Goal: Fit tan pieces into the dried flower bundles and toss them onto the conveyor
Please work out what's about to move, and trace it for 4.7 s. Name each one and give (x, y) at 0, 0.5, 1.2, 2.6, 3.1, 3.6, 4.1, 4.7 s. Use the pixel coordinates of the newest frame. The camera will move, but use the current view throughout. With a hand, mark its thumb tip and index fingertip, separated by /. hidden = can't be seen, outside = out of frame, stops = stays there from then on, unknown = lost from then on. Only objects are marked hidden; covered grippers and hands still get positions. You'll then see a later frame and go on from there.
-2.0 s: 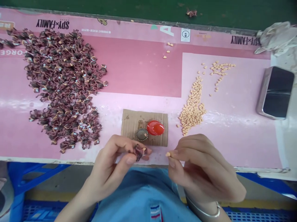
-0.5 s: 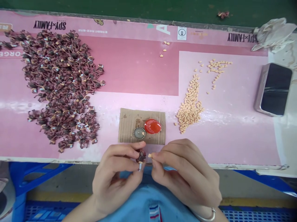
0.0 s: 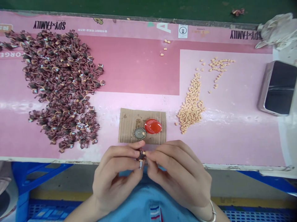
purple dried flower bundle: (141, 157) (132, 122) (115, 6) stops
purple dried flower bundle: hidden hidden hidden (108, 92) (102, 116) (101, 143) (105, 150) (116, 152)
small tan piece: (144, 153) (139, 121) hidden hidden hidden hidden hidden hidden
small tan piece: hidden hidden hidden hidden hidden (146, 152) (154, 146) (165, 137)
left hand: (134, 158)/(138, 169) (131, 126)/(123, 118) (108, 1)/outside (103, 97)/(101, 95) (99, 118)/(105, 114) (106, 143)/(110, 135) (111, 149)/(116, 142) (119, 154)/(127, 148)
right hand: (151, 152)/(146, 158) (205, 137)/(206, 129) (192, 128)/(186, 129) (186, 134)/(182, 135) (187, 133)/(183, 137) (165, 154)/(161, 155) (147, 153)/(146, 153) (170, 136)/(166, 141)

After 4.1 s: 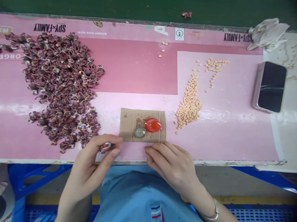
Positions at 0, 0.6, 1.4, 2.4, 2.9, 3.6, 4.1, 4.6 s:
purple dried flower bundle: (107, 147) (118, 150) (140, 151) (116, 86) outside (136, 3) stops
small tan piece: (154, 144) (165, 134) (161, 148) (112, 86) hidden hidden hidden hidden
small tan piece: hidden hidden hidden (178, 133) (176, 130) (177, 133) (163, 126) (162, 126)
left hand: (112, 148)/(118, 141) (121, 152)/(129, 146) (143, 157)/(139, 144) (114, 87)/(101, 77) outside (99, 83)/(92, 83) (98, 85)/(93, 88) (97, 85)/(93, 82)
right hand: (148, 151)/(147, 152) (170, 133)/(166, 138) (167, 141)/(162, 151) (190, 135)/(187, 134) (181, 130)/(178, 132) (184, 132)/(181, 138) (169, 126)/(166, 131) (168, 126)/(164, 131)

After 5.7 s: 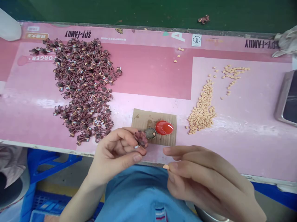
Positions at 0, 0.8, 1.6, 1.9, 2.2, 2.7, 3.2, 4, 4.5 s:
purple dried flower bundle: (141, 139) (145, 164) (147, 179) (146, 176) (151, 146) (158, 84) (167, 12) stops
small tan piece: (166, 166) (170, 170) (152, 176) (151, 173) (155, 145) hidden hidden hidden hidden
small tan piece: hidden hidden hidden hidden hidden hidden hidden (160, 159) (166, 147)
left hand: (143, 156)/(133, 150) (145, 176)/(150, 177) (149, 189)/(141, 187) (150, 181)/(145, 180) (151, 146)/(152, 149) unknown
right hand: (167, 158)/(166, 174) (175, 160)/(173, 176) (155, 166)/(152, 180) unknown

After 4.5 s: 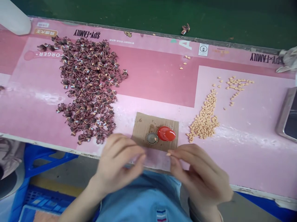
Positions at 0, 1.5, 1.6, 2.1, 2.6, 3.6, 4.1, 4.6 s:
purple dried flower bundle: hidden (146, 169) (147, 173) (143, 162) (132, 54) (225, 27) stops
small tan piece: (168, 154) (161, 170) (158, 172) (150, 162) hidden hidden hidden hidden
small tan piece: hidden hidden hidden hidden hidden (190, 159) (166, 165) (181, 143)
left hand: (137, 150)/(140, 153) (144, 177)/(151, 157) (145, 181)/(151, 160) (146, 166)/(153, 150) (136, 61)/(131, 56) (190, 152)/(185, 159) (161, 163)/(157, 166) (105, 138)/(107, 127)
right hand: (172, 153)/(169, 158) (164, 164)/(160, 169) (160, 164)/(157, 170) (160, 172)/(147, 162) (229, 142)/(223, 137) (190, 154)/(190, 163) (168, 161)/(166, 167) (185, 140)/(180, 147)

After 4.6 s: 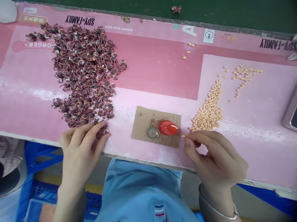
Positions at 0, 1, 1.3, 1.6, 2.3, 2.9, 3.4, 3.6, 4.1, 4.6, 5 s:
purple dried flower bundle: (103, 131) (155, 159) (157, 165) (154, 157) outside outside stops
purple dried flower bundle: hidden (124, 64) (124, 64) (124, 64) (124, 64) (129, 70) (121, 96) (118, 109) (108, 134) (126, 141) (138, 145)
small tan piece: (183, 136) (183, 139) (169, 156) (165, 151) hidden hidden hidden hidden hidden hidden hidden
small tan piece: hidden hidden hidden hidden hidden hidden hidden (190, 132) (189, 132) (170, 155) (179, 140)
left hand: (104, 133)/(105, 122) (152, 144)/(155, 144) (158, 148)/(161, 149) (157, 143)/(159, 143) outside (133, 72)/(126, 70) (120, 100)/(116, 99) (113, 113)/(114, 111) (114, 132)/(119, 129) (158, 148)/(166, 157) (154, 143)/(162, 146)
right hand: (187, 134)/(182, 141) (185, 135)/(182, 143) (174, 147)/(170, 156) (175, 153)/(162, 151) (234, 136)/(235, 130) (230, 135)/(225, 131) (197, 135)/(196, 135) (197, 134)/(194, 137) (196, 136)/(193, 139) (177, 148)/(174, 158) (181, 137)/(179, 143)

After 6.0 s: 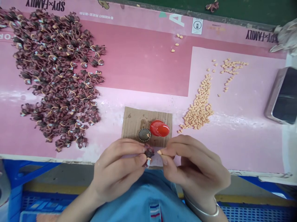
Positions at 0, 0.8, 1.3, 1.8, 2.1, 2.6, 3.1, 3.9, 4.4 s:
purple dried flower bundle: (148, 155) (131, 140) (143, 92) outside stops
purple dried flower bundle: hidden hidden hidden hidden hidden hidden (92, 70) (143, 159) (149, 157)
small tan piece: (160, 152) (140, 135) hidden hidden hidden hidden hidden hidden hidden
small tan piece: hidden hidden hidden hidden hidden (181, 133) (169, 128) (165, 165) (154, 158)
left hand: (142, 158)/(144, 164) (128, 141)/(130, 142) unknown
right hand: (163, 147)/(162, 157) (198, 137)/(194, 132) (187, 132)/(182, 131) (192, 133)/(180, 135) (195, 130)/(186, 138) (187, 132)/(183, 137) (178, 127)/(171, 133) (176, 154)/(167, 168) (161, 157)/(152, 159)

